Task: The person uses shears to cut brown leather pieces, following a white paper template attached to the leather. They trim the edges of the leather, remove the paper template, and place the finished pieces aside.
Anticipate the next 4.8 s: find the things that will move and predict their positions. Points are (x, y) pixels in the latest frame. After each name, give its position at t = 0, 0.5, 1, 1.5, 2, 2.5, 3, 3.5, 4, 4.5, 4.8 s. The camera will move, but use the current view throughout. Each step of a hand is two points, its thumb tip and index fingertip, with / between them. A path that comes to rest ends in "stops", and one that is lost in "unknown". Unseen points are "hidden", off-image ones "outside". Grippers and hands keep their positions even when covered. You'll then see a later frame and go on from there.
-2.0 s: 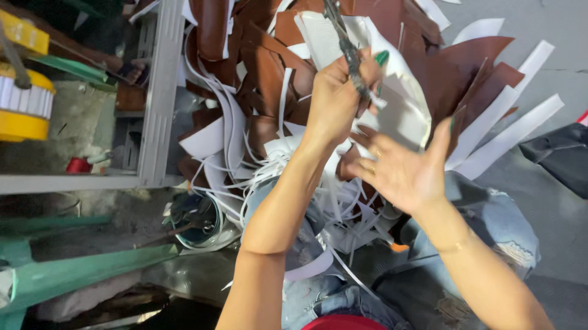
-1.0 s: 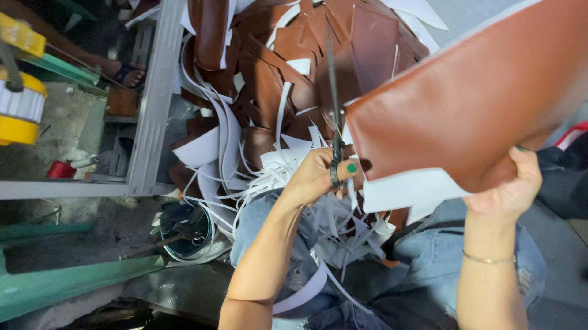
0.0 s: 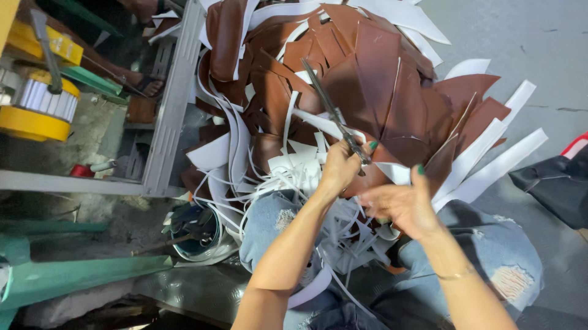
large metal shears: (337, 119) (352, 211) (383, 222) (380, 216) (382, 219) (379, 218) (381, 217) (381, 215) (383, 211) (379, 209) (383, 206)
brown leather piece with white backing: (386, 160) (405, 128) (404, 144) (400, 141) (419, 124) (397, 133) (402, 128) (399, 127) stops
left hand: (372, 144)/(369, 146) (373, 257)/(373, 247) (396, 285)/(413, 279) (387, 270)/(406, 274) (392, 270)/(407, 267) (389, 254)/(386, 261) (396, 258)/(405, 255) (396, 254)/(405, 256) (398, 247)/(408, 247) (396, 239)/(408, 242) (399, 244)/(408, 244)
right hand: (421, 164)/(376, 190) (434, 142)/(426, 129) (421, 155)/(418, 143) (415, 153)/(416, 137) (417, 167)/(412, 157) (385, 185)/(381, 184) (390, 179)/(382, 189) (386, 177)/(385, 180) (388, 179)/(386, 183) stops

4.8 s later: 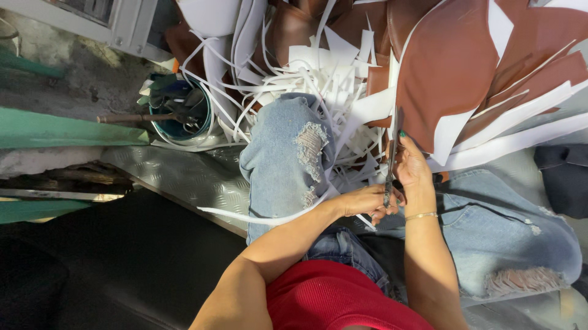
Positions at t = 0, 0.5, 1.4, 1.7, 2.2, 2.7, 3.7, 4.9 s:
large metal shears: (392, 160) (397, 157) (398, 152) (400, 152) (404, 143) (402, 136) (400, 136) (392, 157)
brown leather piece with white backing: (447, 72) (450, 71) (449, 70) (450, 69) (448, 69) (443, 69) (438, 72) (428, 84)
left hand: (396, 204)/(402, 205) (398, 200)/(401, 204) (400, 195)/(406, 199) (396, 197)/(404, 201) (410, 182)/(415, 188) (410, 174)/(410, 183) (407, 168)/(410, 179) (385, 202)/(384, 206)
right hand: (402, 135)/(397, 135) (406, 137)/(400, 140) (407, 141)/(398, 144) (413, 136)/(398, 145) (412, 136)/(406, 143) (412, 143)/(406, 148) (410, 146)/(402, 151) (462, 8)/(469, 3)

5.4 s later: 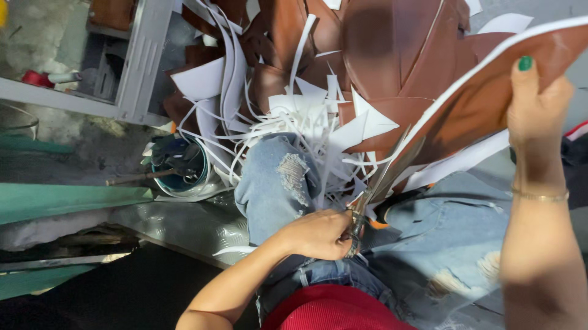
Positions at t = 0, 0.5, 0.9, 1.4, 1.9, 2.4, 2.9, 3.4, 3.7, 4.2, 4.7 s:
large metal shears: (369, 194) (372, 190) (370, 199) (374, 208) (378, 207) (378, 204) (380, 210) (373, 205) (372, 208) (376, 207) (379, 205)
brown leather piece with white backing: (469, 105) (473, 118) (467, 119) (452, 128) (435, 140) (431, 147) (425, 148) (422, 149) (422, 150) (411, 165) (397, 176)
left hand: (347, 242)/(347, 233) (341, 235)/(332, 227) (341, 246)/(351, 246) (352, 264)/(361, 263) (357, 264)/(367, 270) (359, 264)/(369, 265) (352, 275)/(362, 282) (351, 271)/(358, 273) (353, 269)/(355, 279) (354, 273)/(359, 278) (360, 271)/(360, 278)
right hand: (521, 64)/(514, 80) (519, 89)/(508, 88) (513, 88)/(500, 97) (488, 90)/(480, 97) (466, 102)/(463, 107) (455, 107)/(454, 111) (441, 124)/(442, 119) (438, 124)/(441, 120) (442, 128)/(445, 122) (422, 149)/(442, 152) (401, 162)/(443, 154)

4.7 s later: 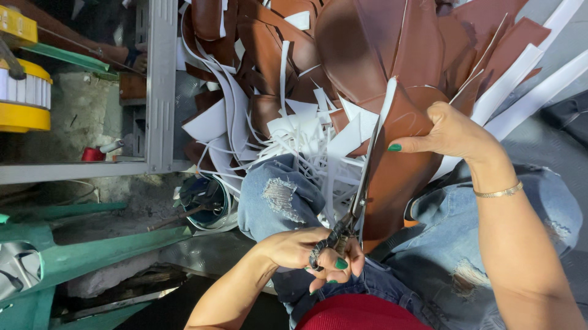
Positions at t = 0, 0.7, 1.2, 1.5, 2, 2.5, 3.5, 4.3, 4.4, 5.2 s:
large metal shears: (359, 200) (358, 197) (362, 196) (359, 189) (355, 187) (353, 190) (352, 184) (321, 154) (338, 144) (338, 115)
brown leather piece with white backing: (400, 165) (396, 172) (397, 172) (396, 181) (397, 188) (396, 190) (396, 191) (400, 202) (396, 203) (386, 91)
left hand: (341, 266)/(354, 273) (347, 264)/(358, 263) (353, 259)/(364, 265) (352, 255)/(361, 259) (349, 246)/(361, 253) (346, 244)/(360, 253) (347, 241)/(360, 248) (358, 191)/(350, 190) (371, 177)/(366, 188) (383, 123)/(389, 135)
right hand: (399, 150)/(445, 132) (387, 142)/(395, 145) (386, 149)/(399, 148) (384, 162)/(401, 160) (382, 169)/(396, 165) (382, 171)/(403, 164) (380, 174)/(405, 170) (386, 192)/(405, 183) (384, 195)/(396, 180) (424, 82)/(406, 81)

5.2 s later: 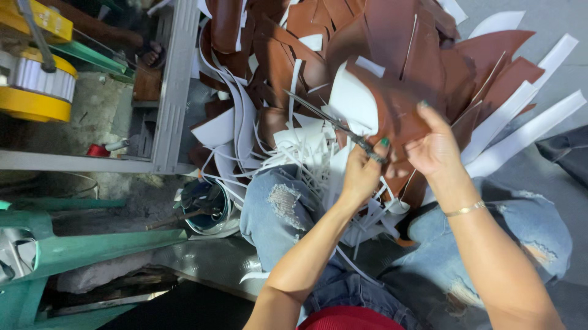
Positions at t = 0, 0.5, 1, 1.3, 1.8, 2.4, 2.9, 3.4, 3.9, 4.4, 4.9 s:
large metal shears: (345, 128) (360, 214) (373, 211) (374, 212) (371, 210) (376, 195) (371, 185) (370, 169) (365, 165) (365, 151) (363, 143)
brown leather piece with white backing: (390, 110) (429, 89) (417, 97) (415, 98) (422, 94) (409, 98) (426, 82) (422, 85) (418, 83) (415, 82) (411, 91)
left hand: (386, 138)/(391, 151) (351, 276)/(372, 271) (346, 274)/(378, 279) (356, 282)/(379, 284) (367, 272)/(377, 276) (370, 263)/(392, 261) (378, 236)/(382, 238) (376, 221)/(383, 218) (374, 215)/(384, 218) (376, 199)/(386, 201) (384, 195)/(392, 198)
right hand: (426, 105)/(409, 103) (442, 111)/(444, 86) (436, 116)/(435, 92) (433, 116)/(434, 93) (435, 117)/(436, 94) (418, 122)/(420, 98) (418, 121)/(423, 92) (416, 123)/(420, 91) (413, 123)/(417, 95) (408, 126)/(412, 97) (405, 127)/(405, 104)

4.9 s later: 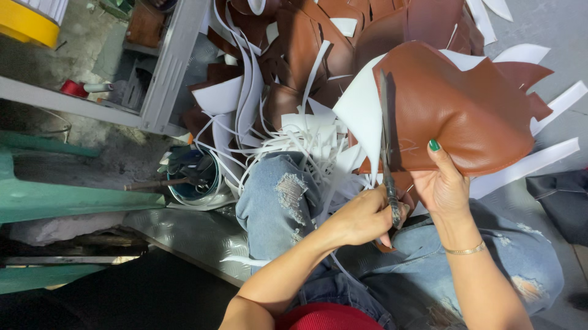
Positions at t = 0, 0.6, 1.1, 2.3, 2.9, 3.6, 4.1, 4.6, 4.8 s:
large metal shears: (387, 151) (395, 155) (397, 148) (391, 147) (385, 145) (376, 152) (402, 191) (408, 199) (412, 196)
brown leather piece with white backing: (446, 110) (451, 107) (459, 107) (448, 104) (465, 102) (479, 98) (501, 94) (493, 100) (495, 100)
left hand: (400, 209)/(403, 212) (417, 219)/(417, 221) (425, 205)/(424, 203) (416, 201)/(427, 201) (403, 208)/(417, 202) (384, 221)/(404, 216) (375, 261)/(404, 268) (373, 270)/(408, 282) (378, 268)/(412, 284)
right hand: (432, 145)/(434, 121) (437, 141)/(435, 119) (444, 141)/(436, 119) (443, 141)/(429, 121) (449, 149)/(439, 123) (475, 149)/(480, 113) (515, 137)/(506, 99) (510, 139)/(500, 105) (505, 142)/(500, 106)

